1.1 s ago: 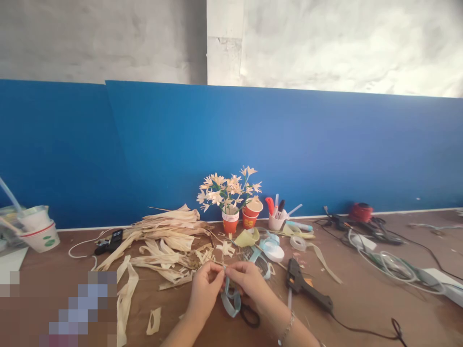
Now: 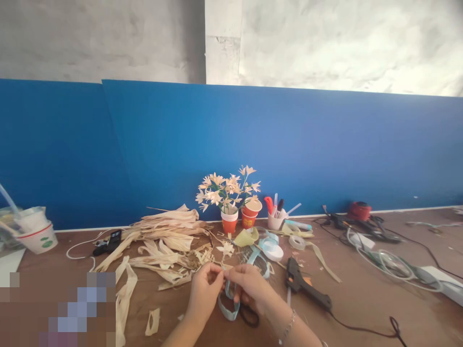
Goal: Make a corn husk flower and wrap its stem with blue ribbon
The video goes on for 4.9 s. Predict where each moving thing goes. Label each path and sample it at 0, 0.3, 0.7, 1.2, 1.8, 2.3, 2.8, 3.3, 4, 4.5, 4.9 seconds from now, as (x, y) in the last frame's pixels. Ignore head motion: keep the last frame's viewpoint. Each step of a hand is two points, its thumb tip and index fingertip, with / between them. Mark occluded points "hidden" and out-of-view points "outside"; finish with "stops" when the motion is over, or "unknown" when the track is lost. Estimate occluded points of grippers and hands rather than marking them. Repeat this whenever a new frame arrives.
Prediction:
corn husk flower on a thin stem: (224, 273) (226, 273) (226, 273) (229, 274) (230, 274) (229, 272) (226, 271) (227, 270) (228, 263) stops
left hand: (226, 272)/(223, 275) (227, 272)/(223, 276) (228, 270)/(225, 275) (233, 274)/(228, 280) (232, 276)/(227, 281) (231, 277)/(227, 283) (229, 272)/(224, 279) (230, 274)/(226, 282) (227, 267)/(229, 270) (233, 278)/(231, 280) (233, 278)/(228, 282)
right hand: (224, 269)/(227, 281) (225, 275)/(230, 276) (225, 264)/(230, 270) (227, 258)/(232, 264) (227, 258)/(233, 265) (227, 259)/(233, 265) (231, 263)/(228, 267) (232, 260)/(229, 266) (230, 262)/(233, 272) (230, 270)/(234, 276) (230, 271)/(236, 279)

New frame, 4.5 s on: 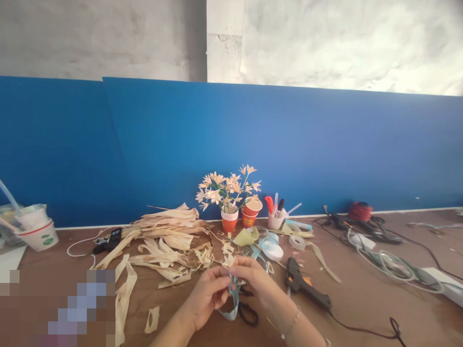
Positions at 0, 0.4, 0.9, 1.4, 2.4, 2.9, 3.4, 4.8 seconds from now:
corn husk flower on a thin stem: (229, 263) (230, 264) (228, 265) (222, 260) (218, 261) (221, 261) (222, 260) (218, 260)
left hand: (233, 277)/(231, 279) (232, 277)/(227, 281) (232, 275)/(229, 283) (225, 265)/(226, 271) (224, 264)/(222, 271) (226, 265)/(224, 274) (224, 266)/(220, 275) (221, 261)/(221, 275)
right hand: (230, 269)/(234, 275) (230, 270)/(236, 278) (228, 269)/(233, 277) (223, 278)/(228, 280) (226, 280)/(230, 279) (225, 274)/(228, 278) (222, 275)/(227, 278) (220, 267)/(224, 277)

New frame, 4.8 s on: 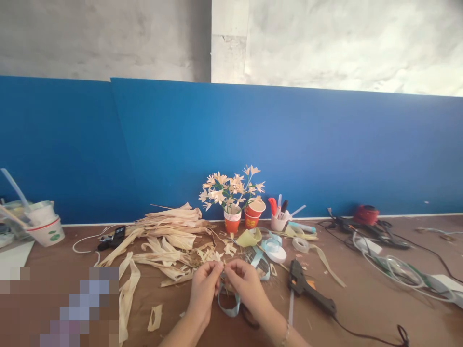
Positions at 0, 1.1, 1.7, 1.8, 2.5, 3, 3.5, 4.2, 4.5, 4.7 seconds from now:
right hand: (222, 267)/(226, 277) (225, 270)/(230, 277) (228, 279)/(232, 280) (228, 278)/(232, 279) (226, 273)/(232, 277) stops

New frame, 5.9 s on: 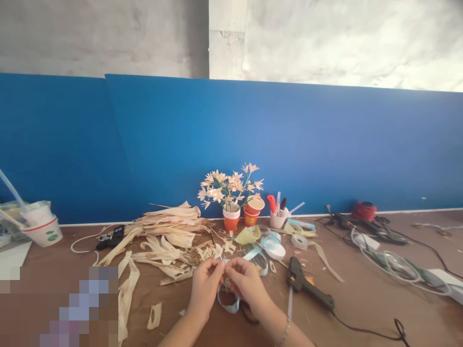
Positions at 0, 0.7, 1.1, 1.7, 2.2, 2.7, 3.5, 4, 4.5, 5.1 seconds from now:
right hand: (223, 266)/(226, 273) (229, 274)/(231, 276) (230, 274)/(232, 276) (228, 276)/(229, 277) (226, 279)/(229, 281) (231, 280)/(229, 279) (227, 271)/(230, 274) (230, 270)/(226, 276) (226, 275)/(228, 278) (223, 271)/(230, 274)

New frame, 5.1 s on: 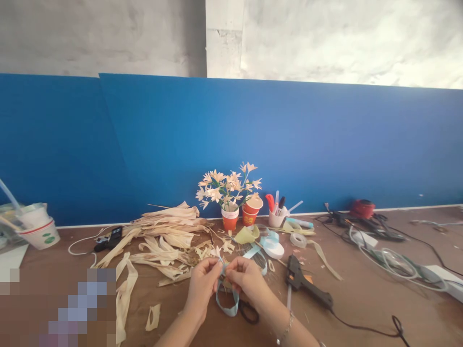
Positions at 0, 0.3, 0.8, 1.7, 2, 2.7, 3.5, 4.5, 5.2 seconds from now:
corn husk flower on a thin stem: (217, 255) (219, 257) (222, 255) (219, 255) (219, 255) (220, 254) (219, 256) (223, 265) (230, 268)
left hand: (225, 259)/(223, 268) (226, 262)/(223, 271) (226, 263)/(228, 272) (225, 262)/(224, 271) (226, 264)/(226, 271) (226, 264)/(227, 273) (227, 263)/(224, 269) (226, 279)/(220, 282) (227, 263)/(224, 269)
right hand: (222, 271)/(229, 273) (221, 270)/(227, 275) (228, 276)/(229, 279) (224, 270)/(229, 274) (224, 268)/(228, 273) (228, 276)/(230, 278) (226, 274)/(230, 275) (232, 273)/(223, 275) (231, 264)/(229, 268)

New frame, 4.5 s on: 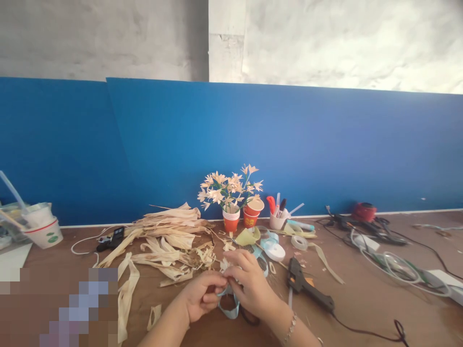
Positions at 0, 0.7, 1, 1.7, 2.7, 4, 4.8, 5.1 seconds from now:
corn husk flower on a thin stem: (224, 266) (231, 270) (231, 276) (232, 279) (231, 288) (227, 273) stops
left hand: (227, 280)/(221, 284) (228, 264)/(225, 270) (230, 267)/(227, 270) (229, 266)/(227, 273) (229, 266)/(225, 276) (227, 264)/(225, 269) (223, 270)/(218, 270) (226, 265)/(223, 269)
right hand: (233, 275)/(224, 276) (232, 265)/(230, 270) (228, 273)/(230, 279) (230, 275)/(231, 281) (223, 274)/(228, 281) (234, 263)/(232, 271) (230, 267)/(229, 276) (231, 266)/(230, 275)

